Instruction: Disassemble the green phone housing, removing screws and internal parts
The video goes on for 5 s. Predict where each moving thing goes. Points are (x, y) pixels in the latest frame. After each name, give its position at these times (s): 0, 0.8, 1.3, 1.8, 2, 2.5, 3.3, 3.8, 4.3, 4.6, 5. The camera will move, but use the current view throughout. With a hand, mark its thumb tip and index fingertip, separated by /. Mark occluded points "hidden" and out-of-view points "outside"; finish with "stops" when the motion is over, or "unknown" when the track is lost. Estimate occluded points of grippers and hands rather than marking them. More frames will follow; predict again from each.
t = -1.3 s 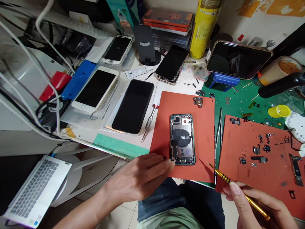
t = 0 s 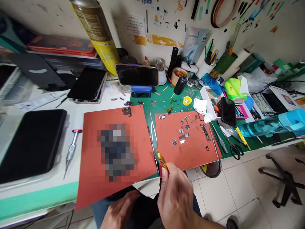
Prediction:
gold precision screwdriver: (162, 162) (141, 136) stops
small silver metal bracket: (182, 142) (182, 142) (182, 142) (183, 141) (184, 144) (117, 175) (120, 173) (114, 176) stops
left hand: (129, 200)/(136, 194) (116, 184)/(115, 181) (118, 185)/(117, 180) (119, 184)/(121, 178) (125, 190)/(128, 186) (101, 199)/(95, 200) (104, 190)/(112, 181) (107, 194)/(113, 184) (113, 208)/(119, 188) (120, 204)/(120, 185) (122, 198)/(115, 186)
right hand: (164, 173)/(163, 165) (149, 146)/(146, 150) (186, 139)/(182, 141) (187, 140)/(182, 143) (187, 143)/(184, 146) (127, 165)/(126, 178) (134, 161)/(128, 173) (128, 164)/(120, 179) stops

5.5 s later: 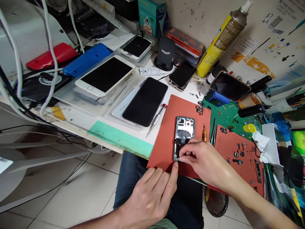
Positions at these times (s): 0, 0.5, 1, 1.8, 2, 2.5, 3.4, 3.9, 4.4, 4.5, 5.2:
left hand: (172, 177)/(178, 164) (173, 177)/(180, 162) (172, 174)/(179, 163) (171, 175)/(179, 164) (172, 176)/(179, 163) (170, 175)/(181, 162) stops
right hand: (184, 155)/(180, 162) (182, 158)/(182, 161) (184, 158)/(181, 163) (185, 157)/(180, 164) (185, 157)/(181, 164) (185, 157)/(179, 161) (187, 158)/(181, 163) (189, 160)/(181, 165) (190, 160)/(184, 166) (188, 159)/(181, 164) (189, 158)/(181, 165)

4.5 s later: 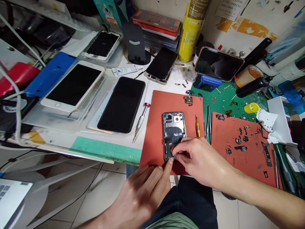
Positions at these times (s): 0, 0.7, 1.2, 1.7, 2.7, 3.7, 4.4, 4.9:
left hand: (164, 175)/(174, 161) (165, 174)/(173, 163) (166, 177)/(172, 166) (168, 178)/(172, 163) (167, 179)/(172, 163) (167, 180)/(172, 164) (171, 183)/(173, 167) (171, 181)/(173, 165)

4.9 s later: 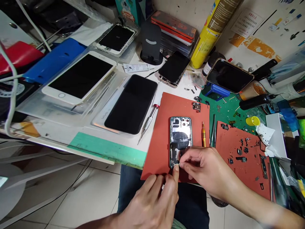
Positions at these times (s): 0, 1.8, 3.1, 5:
left hand: (174, 187)/(178, 171) (174, 184)/(182, 171) (170, 176)/(185, 166) unknown
right hand: (184, 164)/(178, 171) (227, 208)/(221, 215) (266, 213)/(256, 219) (293, 211)/(285, 199)

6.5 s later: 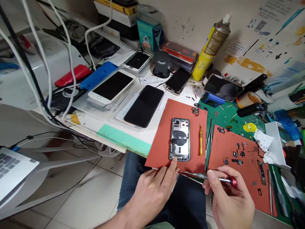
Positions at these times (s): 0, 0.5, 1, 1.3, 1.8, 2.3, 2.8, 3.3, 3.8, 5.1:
silver screwdriver with red cap: (209, 177) (201, 174) stops
left hand: (174, 172)/(176, 160) (173, 172)/(176, 160) (167, 172)/(176, 159) (166, 172)/(176, 159) (167, 171)/(176, 159) (167, 170)/(176, 159) (173, 171)/(177, 159) (174, 171)/(176, 158) (170, 171)/(176, 158) (165, 171)/(176, 159)
right hand: (209, 172)/(218, 169) (201, 168)/(208, 165) (200, 169)/(208, 166) (199, 168)/(208, 166) (197, 168)/(207, 166) (198, 169)/(207, 167) (199, 169)/(209, 168) (200, 173)/(208, 171) (199, 173)/(207, 170) (197, 172)/(205, 169)

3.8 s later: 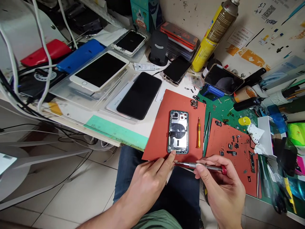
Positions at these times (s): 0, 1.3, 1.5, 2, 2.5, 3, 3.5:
silver screwdriver with red cap: (201, 167) (200, 167) (201, 166) (195, 162) (192, 159) (190, 158) (180, 156)
left hand: (169, 164)/(175, 151) (163, 164)/(175, 152) (165, 164)/(174, 152) (164, 171)/(173, 154) (165, 172)/(173, 155) (165, 172)/(173, 154) (167, 172)/(175, 158)
right hand: (199, 166)/(207, 162) (197, 164)/(205, 161) (198, 163)/(207, 161) (187, 159)/(193, 155) (185, 156)/(191, 153) (183, 155)/(189, 152) (172, 153)/(177, 153)

